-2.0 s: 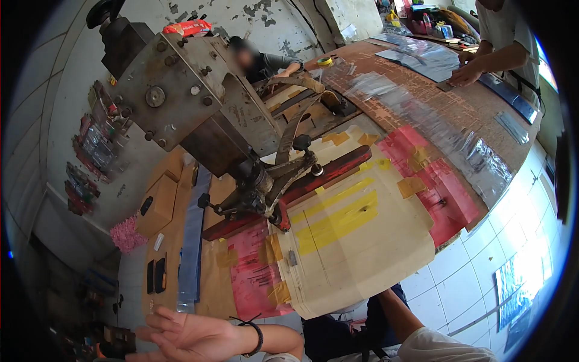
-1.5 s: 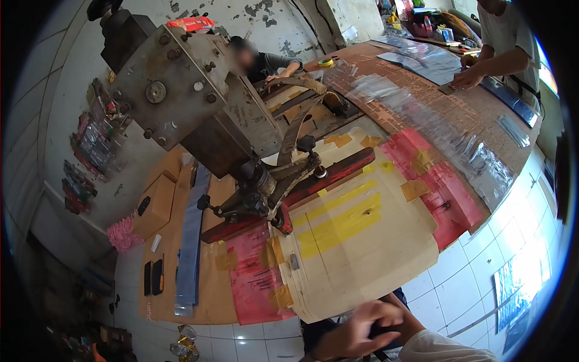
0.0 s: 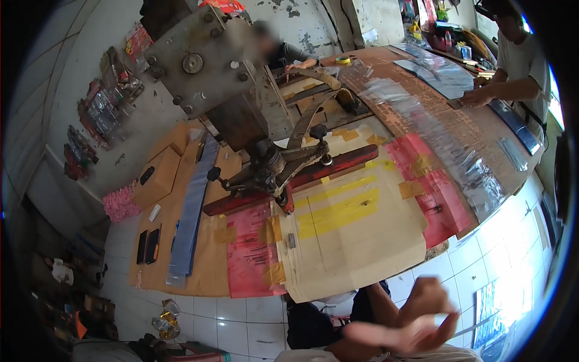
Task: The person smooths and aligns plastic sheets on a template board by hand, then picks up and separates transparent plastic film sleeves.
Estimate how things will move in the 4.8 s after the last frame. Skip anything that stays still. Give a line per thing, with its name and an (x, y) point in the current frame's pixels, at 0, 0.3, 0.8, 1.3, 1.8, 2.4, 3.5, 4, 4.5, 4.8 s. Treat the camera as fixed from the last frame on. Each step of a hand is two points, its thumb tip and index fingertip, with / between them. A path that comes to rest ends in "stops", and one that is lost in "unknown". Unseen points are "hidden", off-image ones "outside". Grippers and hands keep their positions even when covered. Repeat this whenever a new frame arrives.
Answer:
clear plastic film sleeve: hidden hidden hidden (341, 269) (321, 251) stops
left hand: (441, 333)/(451, 318) (431, 335)/(438, 323) (377, 293)/(372, 280) (330, 274)/(323, 250) (289, 265)/(290, 258) (287, 262)/(286, 256) (294, 265)/(290, 253) stops
right hand: (392, 294)/(404, 270) (388, 305)/(399, 286) (368, 267)/(372, 257) (390, 291)/(385, 287) (346, 253)/(342, 237) (347, 252)/(344, 239) stops

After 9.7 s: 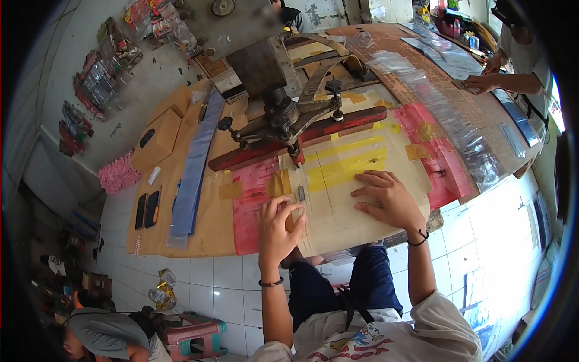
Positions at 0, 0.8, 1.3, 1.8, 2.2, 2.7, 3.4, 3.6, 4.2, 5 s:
left hand: (304, 218)/(301, 207) (313, 223)/(307, 210) (313, 223)/(308, 210) (313, 223)/(307, 209) (311, 222)/(308, 210) (303, 216)/(299, 211) (294, 227)/(291, 219) (274, 235)/(271, 227) (266, 237)/(267, 227) (267, 235)/(268, 227)
right hand: (359, 207)/(357, 196) (358, 207)/(357, 196) (359, 208)/(357, 196) (359, 208)/(357, 196) (359, 207)/(357, 195) (360, 204)/(358, 195) (367, 209)/(369, 203) (373, 208)/(376, 203) (375, 203)/(379, 204) (375, 203)/(380, 204)

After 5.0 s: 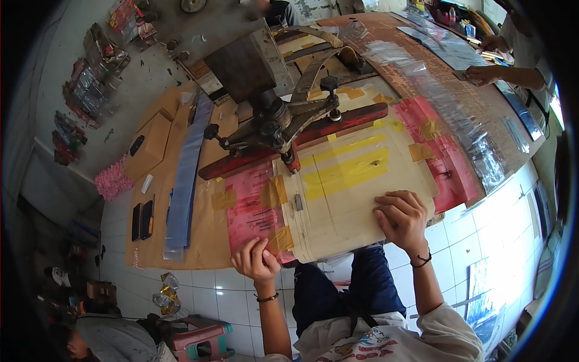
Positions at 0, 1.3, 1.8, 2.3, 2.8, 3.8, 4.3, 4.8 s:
clear plastic film sleeve: (331, 210) (331, 210) (331, 210) (331, 210) (326, 209) (326, 205) (320, 211) (205, 345)
left hand: (264, 248)/(265, 239) (265, 248)/(265, 238) (265, 247)/(265, 238) (274, 247)/(270, 239) (318, 229)/(309, 211) (324, 235)/(313, 216) (310, 211)/(311, 203) unknown
right hand: (378, 211)/(383, 212) (379, 210)/(382, 210) (379, 210)/(381, 209) (370, 216)/(371, 207) (319, 205)/(316, 178) (335, 192)/(340, 170) (325, 217)/(330, 167) (319, 298)/(318, 296)

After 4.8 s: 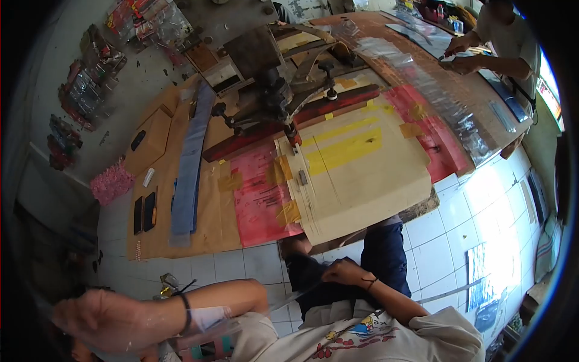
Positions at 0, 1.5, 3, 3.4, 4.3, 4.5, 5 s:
clear plastic film sleeve: (217, 324) (388, 165) (408, 70) (419, 93) (430, 106) (429, 103) (427, 89)
left hand: (69, 330)/(62, 325) (281, 192)/(284, 171) (416, 71)/(402, 58) (415, 80)/(406, 65) (437, 80)/(427, 69) (454, 121)/(451, 109) (215, 207)/(200, 199)
right hand: (325, 279)/(323, 277) (463, 159)/(468, 152) (511, 224)/(506, 231) (527, 230)/(527, 223) (493, 175)/(499, 167) (476, 163)/(478, 154) (481, 171)/(480, 162)

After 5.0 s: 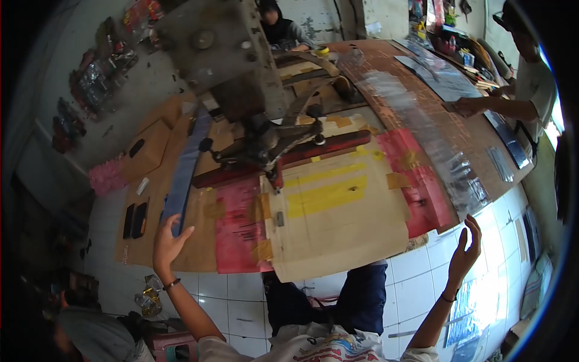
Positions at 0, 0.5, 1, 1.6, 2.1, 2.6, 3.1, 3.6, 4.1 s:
clear plastic film sleeve: hidden (177, 181) (175, 183) (188, 167) (99, 204) (186, 318) (297, 273) (318, 236) (313, 234)
left hand: (197, 233)/(185, 223) (173, 225)/(170, 226) (173, 214)/(169, 209) (175, 153)/(174, 154) (18, 163)/(17, 160) unknown
right hand: (465, 228)/(466, 219) (300, 261)/(287, 259) (226, 282)/(218, 280) (216, 269)/(211, 265) (216, 267)/(212, 257) (194, 301)/(182, 291) (332, 238)/(334, 238) (340, 224)/(329, 220) (346, 215)/(333, 211)

